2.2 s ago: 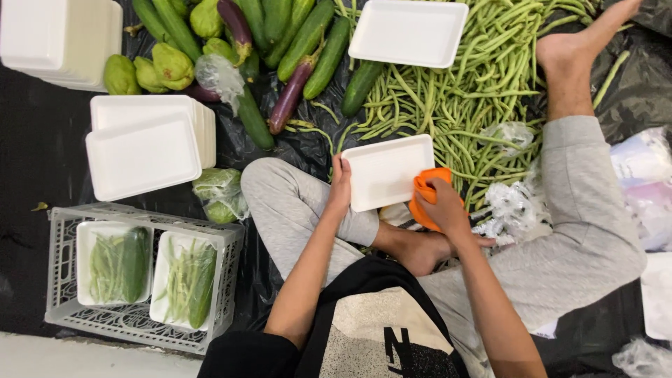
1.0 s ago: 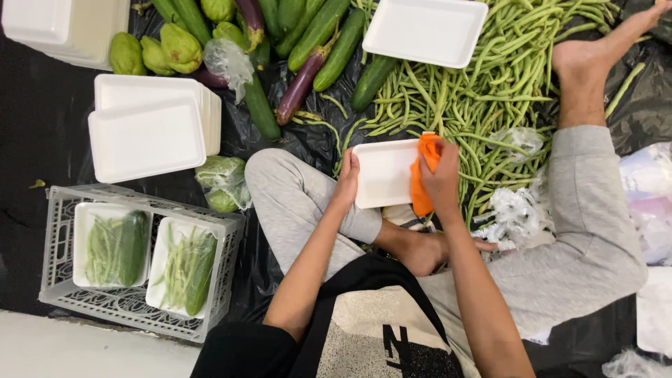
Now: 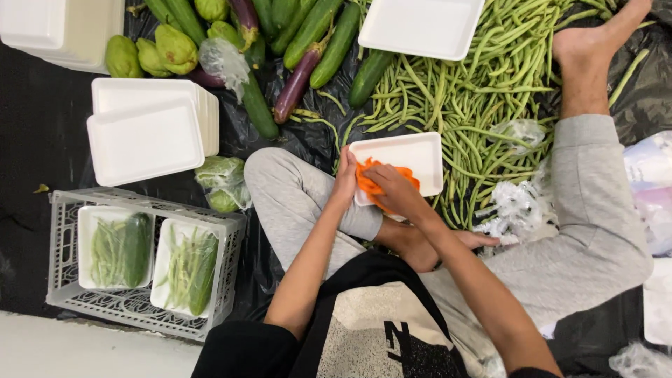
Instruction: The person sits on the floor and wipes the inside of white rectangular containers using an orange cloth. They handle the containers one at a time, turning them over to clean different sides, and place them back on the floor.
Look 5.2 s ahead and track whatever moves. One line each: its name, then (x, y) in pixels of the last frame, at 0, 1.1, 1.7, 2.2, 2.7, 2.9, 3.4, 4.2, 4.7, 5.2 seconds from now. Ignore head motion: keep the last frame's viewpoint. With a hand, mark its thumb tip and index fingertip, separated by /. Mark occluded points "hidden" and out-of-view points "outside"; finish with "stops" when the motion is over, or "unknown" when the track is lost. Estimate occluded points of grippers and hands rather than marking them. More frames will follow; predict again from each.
white foam tray: (396, 169) (398, 172) (399, 173) (397, 168) (392, 152) (386, 147) (378, 146) (392, 174) stops
orange cloth: (378, 181) (416, 173) (428, 195) (446, 189) (466, 184) (468, 186) (449, 181) (390, 166) (386, 146) (396, 144)
left hand: (351, 150)/(357, 144) (353, 151)/(361, 146) (354, 153)/(362, 147) (362, 170)/(352, 154) (357, 146)/(348, 137) (344, 137)/(349, 134) (355, 145)/(352, 135) (372, 160)/(369, 145) (370, 165)/(364, 141) (363, 162)/(360, 142)
right hand: (374, 193)/(365, 174) (405, 164)/(406, 149) (442, 219)/(415, 190) (443, 182)/(447, 186) (470, 178)/(479, 168) (479, 179)/(475, 171) (454, 187)/(455, 174) (387, 160)/(404, 146) (381, 143)/(395, 128) (392, 147)/(393, 132)

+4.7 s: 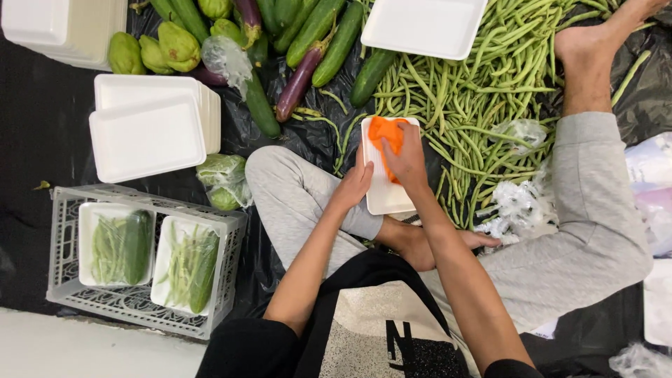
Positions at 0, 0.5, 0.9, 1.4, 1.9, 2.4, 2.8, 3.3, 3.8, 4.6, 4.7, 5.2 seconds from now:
orange cloth: (387, 142) (398, 140) (401, 179) (392, 208) (381, 175) (375, 157) (380, 201) (412, 202) (411, 146) (400, 218) (391, 217) (381, 171)
left hand: (371, 161)/(366, 137) (365, 158)/(362, 139) (364, 151)/(359, 129) (361, 154)/(353, 131) (365, 148)/(365, 130) (364, 149)/(364, 132) (358, 150)/(358, 135) (365, 155)/(365, 136) (365, 155)/(366, 134) (359, 150)/(357, 131) (359, 150)/(357, 131) (361, 149)/(362, 133)
right hand: (383, 140)/(397, 124) (394, 143)/(395, 128) (395, 183)/(396, 161) (380, 200)/(383, 184) (372, 161)/(378, 149) (371, 141)/(374, 129) (370, 196)/(369, 181) (406, 194)/(407, 176) (408, 142)/(409, 127) (386, 210)/(391, 192) (377, 209)/(381, 192) (371, 154)/(377, 138)

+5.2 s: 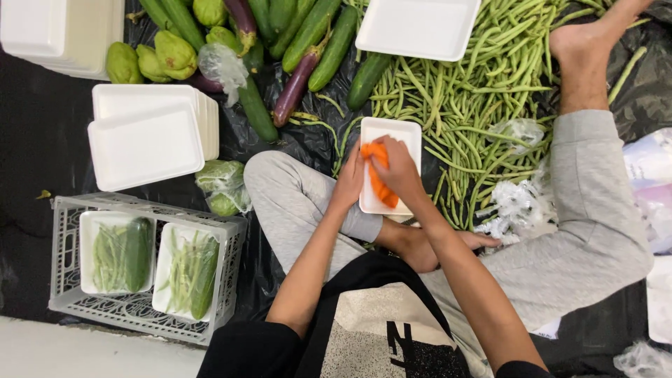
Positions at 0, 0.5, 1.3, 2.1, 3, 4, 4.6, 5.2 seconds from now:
orange cloth: (379, 173) (371, 171) (407, 193) (380, 158) (423, 181) (416, 192) (385, 148) (400, 158)
right hand: (369, 157)/(374, 140) (361, 170)/(364, 155) (397, 181)/(400, 168) (367, 168)/(367, 153) (413, 186)/(408, 173) (413, 195)/(410, 176) (374, 151)/(376, 136) (393, 150)/(400, 134)

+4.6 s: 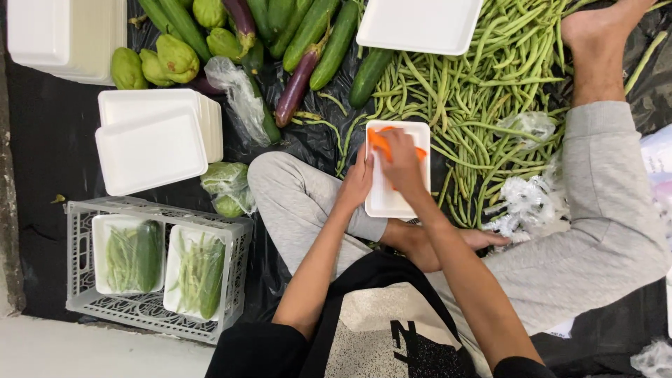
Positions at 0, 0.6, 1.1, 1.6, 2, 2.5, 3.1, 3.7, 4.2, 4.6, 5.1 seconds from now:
orange cloth: (388, 146) (405, 155) (391, 197) (387, 147) (381, 164) (387, 199) (419, 191) (389, 143) (391, 153) (401, 193) (397, 224)
right hand: (377, 149)/(379, 134) (397, 148)/(404, 132) (384, 194)/(387, 176) (377, 144)/(380, 128) (368, 159)/(366, 148) (378, 210)/(375, 195) (406, 190)/(405, 173) (378, 146)/(383, 134) (378, 152)/(383, 136) (391, 188)/(399, 174) (382, 209)/(389, 200)

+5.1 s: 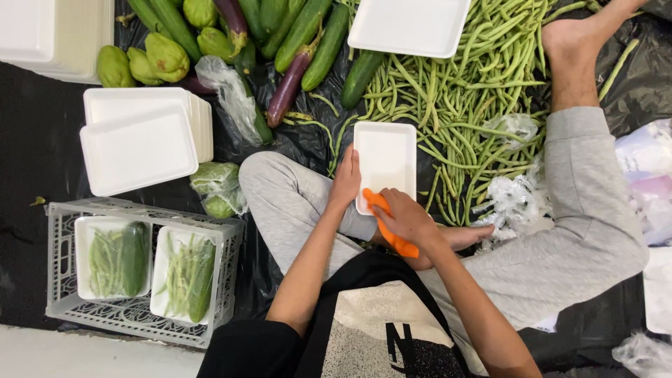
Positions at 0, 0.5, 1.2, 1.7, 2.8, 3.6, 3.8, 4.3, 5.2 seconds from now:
orange cloth: (388, 223) (379, 175) (368, 194) (369, 160) (381, 159) (400, 205) (402, 181) (391, 185) (369, 156)
right hand: (373, 208)/(380, 199) (369, 158)/(370, 142) (362, 200)/(370, 163) (368, 148)/(370, 137) (379, 150)/(382, 136) (398, 207)/(390, 185) (403, 181)/(394, 160) (387, 180)/(389, 163) (367, 148)/(366, 134)

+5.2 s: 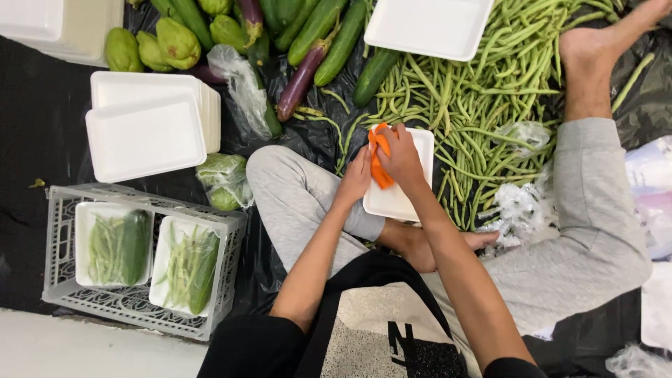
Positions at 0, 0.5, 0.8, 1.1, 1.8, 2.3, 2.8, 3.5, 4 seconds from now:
white foam tray: (398, 173) (398, 171) (401, 168) (405, 190) (374, 173) (394, 200) (409, 188) (401, 183) (417, 214)
orange cloth: (380, 156) (405, 221) (445, 204) (446, 208) (399, 218) (433, 224) (465, 199) (413, 217) (411, 200)
left hand: (369, 149)/(378, 144) (368, 152)/(375, 145) (379, 155)/(376, 144) (394, 165)/(386, 152) (394, 184)/(386, 151) (369, 179)/(379, 156) (376, 175)/(380, 169) (363, 175)/(358, 151) (381, 190)/(381, 166)
right hand: (378, 148)/(379, 134) (398, 213)/(395, 201) (453, 200)/(454, 179) (457, 196)/(465, 175) (389, 226)/(404, 190) (437, 211)/(420, 196) (459, 214)/(490, 171) (393, 230)/(382, 208) (393, 204)/(391, 183)

